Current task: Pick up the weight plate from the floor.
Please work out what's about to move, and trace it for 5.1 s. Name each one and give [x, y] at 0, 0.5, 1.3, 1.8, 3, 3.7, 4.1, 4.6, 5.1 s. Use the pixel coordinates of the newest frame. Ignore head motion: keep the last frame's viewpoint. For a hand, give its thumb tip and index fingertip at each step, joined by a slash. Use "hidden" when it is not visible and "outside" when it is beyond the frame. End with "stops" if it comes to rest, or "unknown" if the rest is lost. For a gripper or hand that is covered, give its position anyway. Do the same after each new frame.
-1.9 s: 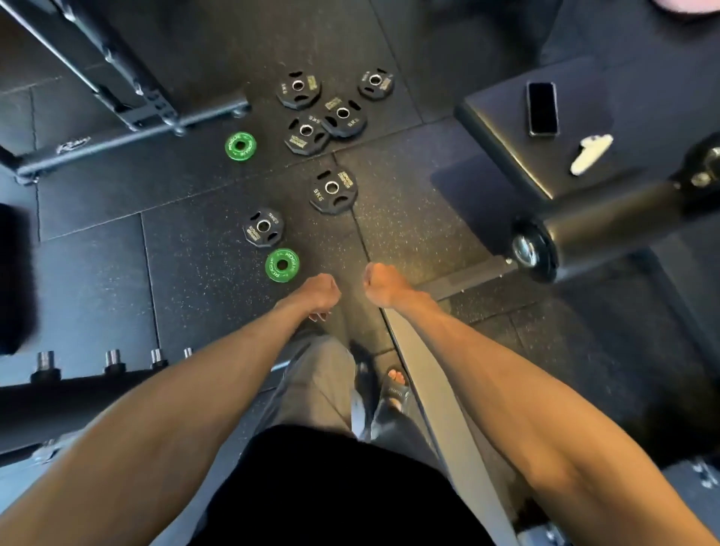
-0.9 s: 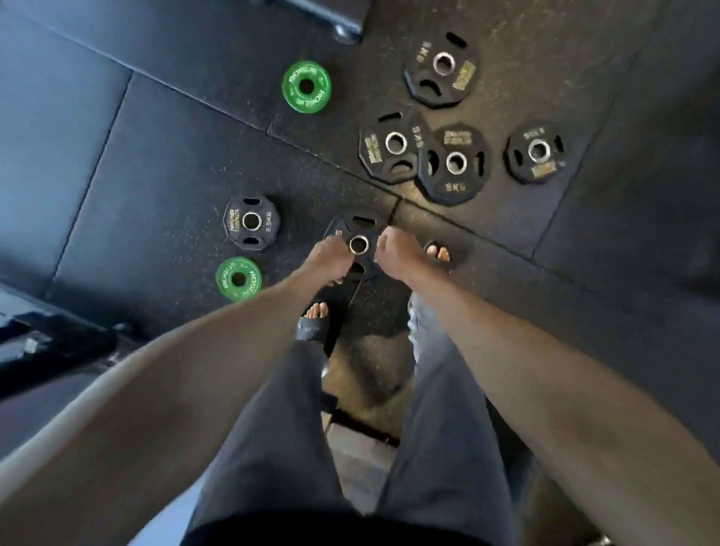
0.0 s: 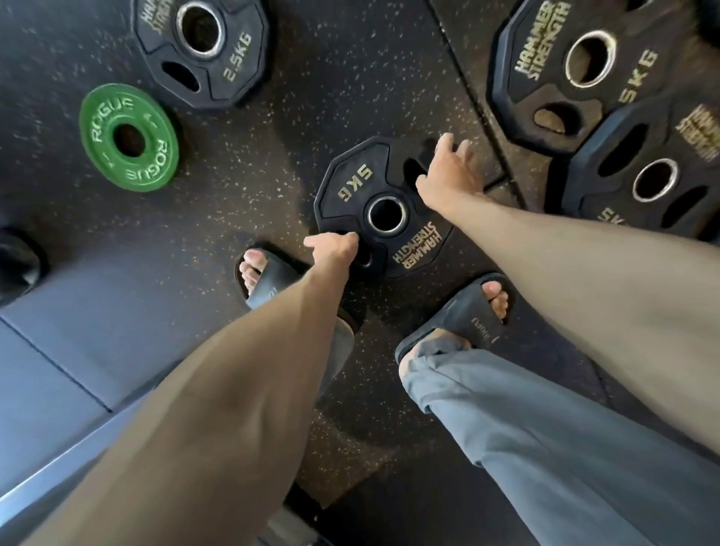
black 5 kg weight plate: [386, 214] [400, 214] [600, 269] [681, 240] [647, 185] outside hidden hidden hidden
black 5 kg weight plate: [655, 180] [655, 180] [655, 180] [655, 180] [636, 190] outside hidden hidden hidden
left hand: [350, 238]/[320, 240] [344, 238]/[316, 222] [525, 205]/[488, 182] [653, 173]/[630, 131] [615, 151]/[598, 131] outside unknown
right hand: [435, 177]/[444, 146] [457, 184]/[475, 154] outside outside [693, 198]/outside outside unknown

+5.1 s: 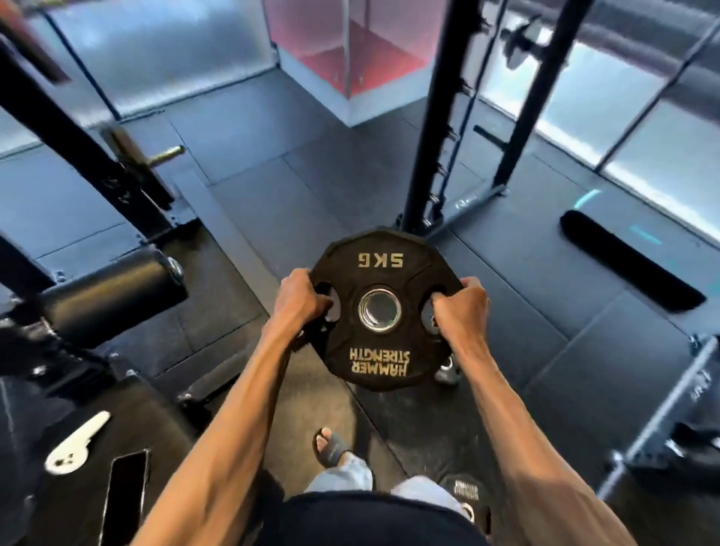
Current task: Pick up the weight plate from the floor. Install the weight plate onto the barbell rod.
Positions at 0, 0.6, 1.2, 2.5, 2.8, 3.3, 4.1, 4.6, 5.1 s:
black 5 kg weight plate: [380, 310] [327, 152] [293, 58] outside outside outside outside outside outside
left hand: [328, 302]/[320, 284] [284, 152]/[270, 140] [260, 57]/[254, 52] outside outside outside outside outside outside
right hand: [437, 294]/[451, 285] [371, 122]/[378, 108] [325, 37]/[330, 27] outside outside outside outside outside outside

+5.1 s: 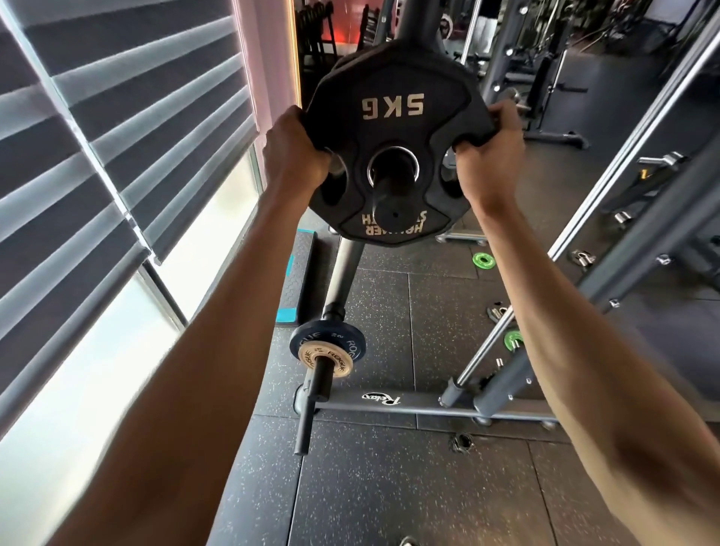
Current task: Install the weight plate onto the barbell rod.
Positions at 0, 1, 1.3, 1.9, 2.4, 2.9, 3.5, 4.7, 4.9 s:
black 5 kg weight plate: [394, 163] [379, 180] [379, 180] hidden hidden hidden hidden hidden hidden
left hand: [327, 163]/[306, 127] [369, 285]/[360, 287] [495, 358]/[498, 376] outside outside outside [667, 281]/[664, 286] [607, 218]/[608, 223] [600, 222]/[600, 229]
right hand: [463, 149]/[474, 131] [480, 264]/[495, 253] [553, 376]/[549, 373] outside outside outside [684, 289]/[685, 295] [622, 219]/[626, 219] [612, 221]/[611, 226]

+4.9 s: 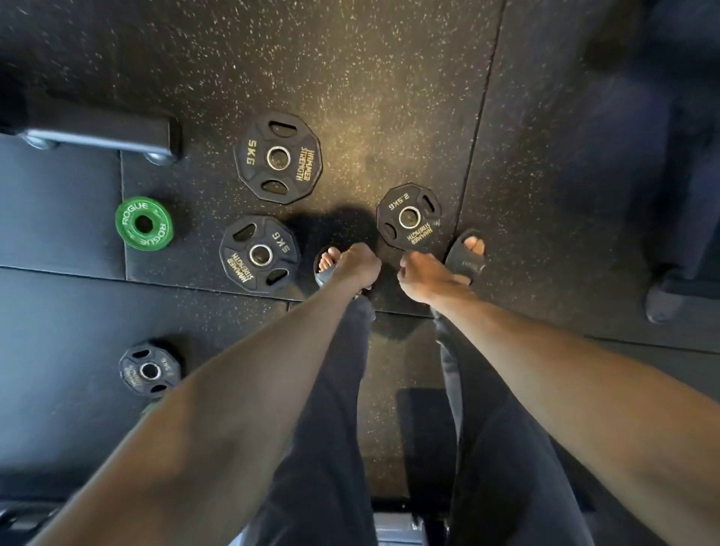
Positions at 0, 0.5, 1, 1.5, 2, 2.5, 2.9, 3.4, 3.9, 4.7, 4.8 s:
black 5 kg weight plate: [279, 158] [279, 158] [279, 158] [285, 173] [257, 258] [258, 260] [257, 258] [271, 233] [286, 191] hidden hidden
black 5 kg weight plate: [260, 256] [260, 256] [260, 256] [260, 256] [260, 256] [260, 256] [261, 256] [277, 234] [301, 197] hidden hidden
left hand: [371, 263]/[371, 273] [336, 195]/[337, 204] [299, 192]/[283, 194] [280, 206]/[263, 218] [270, 289]/[263, 305] [275, 278]/[281, 292] [272, 281]/[277, 290] [269, 268]/[268, 271] [278, 248]/[273, 257] unknown
right hand: [407, 269]/[406, 273] [348, 187]/[350, 184] [294, 129]/[307, 116] [304, 141]/[307, 133] [252, 223]/[251, 213] [249, 230]/[233, 216] [250, 223]/[235, 215] [285, 197]/[278, 185] [311, 115]/[335, 69] unknown

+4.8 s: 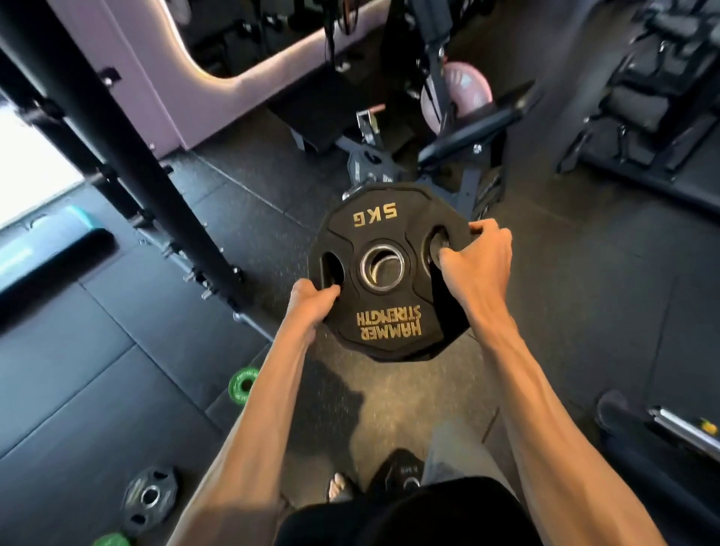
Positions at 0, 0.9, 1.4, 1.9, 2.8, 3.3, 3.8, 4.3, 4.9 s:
black 5 kg weight plate: [382, 268] [303, 24] outside outside outside outside outside outside outside
black 5 kg weight plate: [389, 277] [308, 22] hidden hidden hidden hidden hidden hidden outside
left hand: [336, 287]/[330, 290] [264, 32]/[259, 34] outside outside outside outside outside outside outside
right hand: [445, 244]/[467, 227] outside outside outside outside outside outside outside outside

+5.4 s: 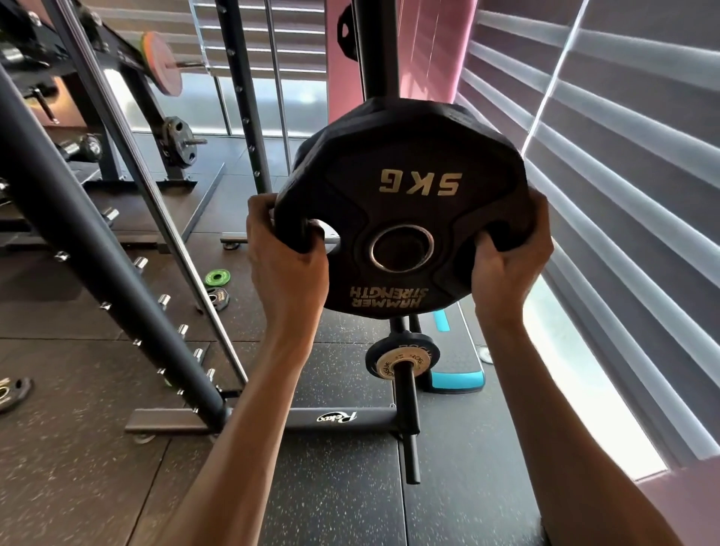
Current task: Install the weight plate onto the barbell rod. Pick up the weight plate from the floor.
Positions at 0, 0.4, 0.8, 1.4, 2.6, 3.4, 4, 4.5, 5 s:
black 5 kg weight plate: [402, 240] [395, 202] [391, 192] [398, 196] hidden hidden hidden hidden hidden
black 5 kg weight plate: [401, 230] [394, 194] [391, 185] hidden hidden hidden hidden hidden hidden
left hand: [310, 228]/[291, 213] [322, 194]/[302, 182] [328, 197]/[309, 167] [287, 314]/[291, 310] outside outside outside outside outside
right hand: [478, 220]/[510, 186] [459, 191]/[484, 154] [457, 189]/[498, 141] [392, 325]/[401, 310] outside outside outside [20, 381]/[36, 375] [19, 372]/[33, 365]

